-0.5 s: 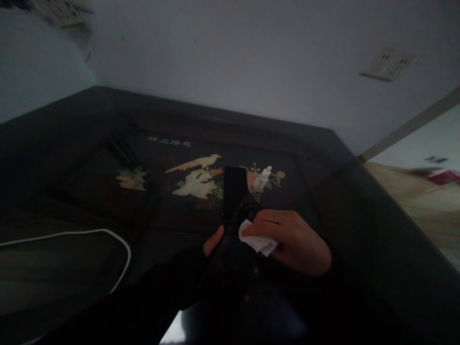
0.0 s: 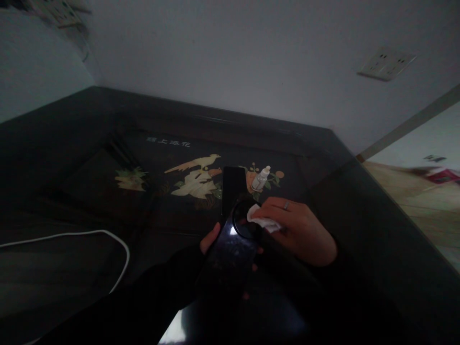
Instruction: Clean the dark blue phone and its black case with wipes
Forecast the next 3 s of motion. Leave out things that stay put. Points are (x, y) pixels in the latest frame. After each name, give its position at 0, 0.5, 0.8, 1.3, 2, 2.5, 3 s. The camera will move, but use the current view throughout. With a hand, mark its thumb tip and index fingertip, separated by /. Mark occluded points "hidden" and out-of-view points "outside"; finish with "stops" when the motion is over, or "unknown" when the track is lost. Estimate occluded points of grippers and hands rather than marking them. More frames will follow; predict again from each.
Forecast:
white wipe: (262, 219) (269, 209) (265, 218) (269, 215) (264, 227) (270, 210) (260, 230)
right hand: (264, 226)/(250, 223) (268, 217)/(256, 214) (267, 223)/(255, 220) (268, 221)/(256, 217) (266, 229)/(254, 227) (271, 217)/(259, 214) (263, 231)/(252, 230)

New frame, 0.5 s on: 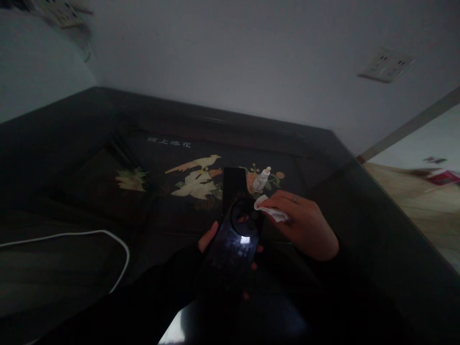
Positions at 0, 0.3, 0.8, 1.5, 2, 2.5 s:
white wipe: (269, 209) (265, 218) (269, 215) (264, 227) (270, 210) (260, 230)
right hand: (267, 217)/(256, 214) (267, 223)/(255, 220) (268, 221)/(256, 217) (266, 229)/(253, 227) (271, 217)/(259, 214) (262, 231)/(251, 230)

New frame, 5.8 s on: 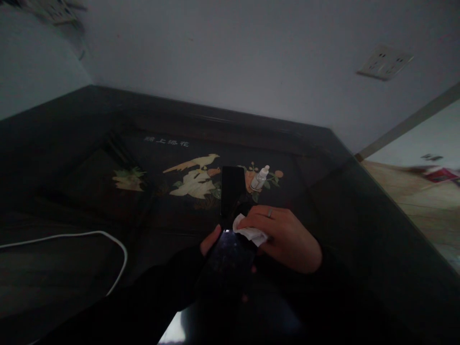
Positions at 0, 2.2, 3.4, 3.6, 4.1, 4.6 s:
black phone case: hidden hidden (227, 245) (219, 226) (215, 184) (223, 178)
white wipe: (249, 232) (262, 215) (281, 202) (283, 203) (289, 208) (290, 209)
right hand: (254, 233)/(241, 233) (264, 219)/(253, 217) (276, 200)/(271, 198) (280, 200)/(274, 199) (287, 205)/(280, 203) (288, 207)/(281, 205)

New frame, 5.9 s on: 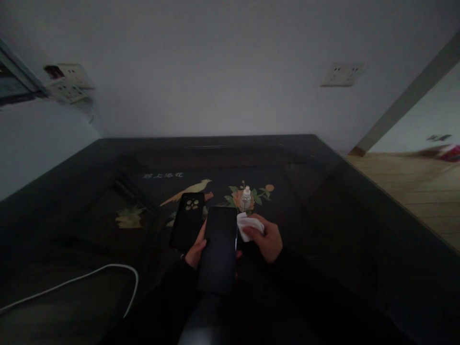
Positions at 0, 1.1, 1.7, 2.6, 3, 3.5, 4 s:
dark blue phone: (218, 249) (220, 259) (218, 257) (219, 256) (218, 256) (220, 257) (222, 259)
white wipe: (249, 226) (234, 215) (233, 225) (235, 225) (239, 227) (233, 221) (238, 213)
left hand: (206, 237)/(206, 220) (205, 247)/(212, 226) (203, 243)/(207, 225) (201, 246)/(208, 224) (202, 247)/(208, 224) (203, 246)/(211, 225) (202, 251)/(210, 227)
right hand: (243, 229)/(241, 226) (245, 231)/(240, 210) (248, 230)/(235, 215) (245, 224)/(232, 211) (240, 227)/(234, 213) (240, 227)/(230, 214) (243, 219)/(236, 209)

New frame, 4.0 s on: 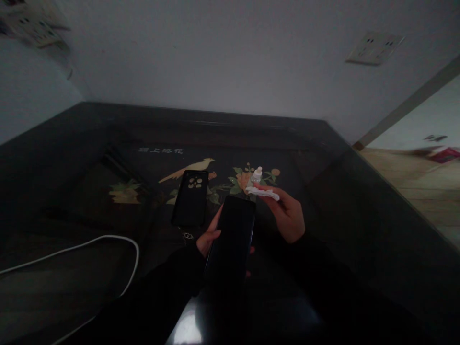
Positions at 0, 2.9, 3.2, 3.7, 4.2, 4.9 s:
white wipe: (261, 192) (241, 213) (233, 255) (252, 200) (249, 210) (241, 249)
right hand: (266, 198)/(258, 187) (239, 256)/(222, 237) (246, 264)/(226, 246) (250, 228)/(237, 212) (254, 236)/(236, 220) (254, 259)/(232, 243)

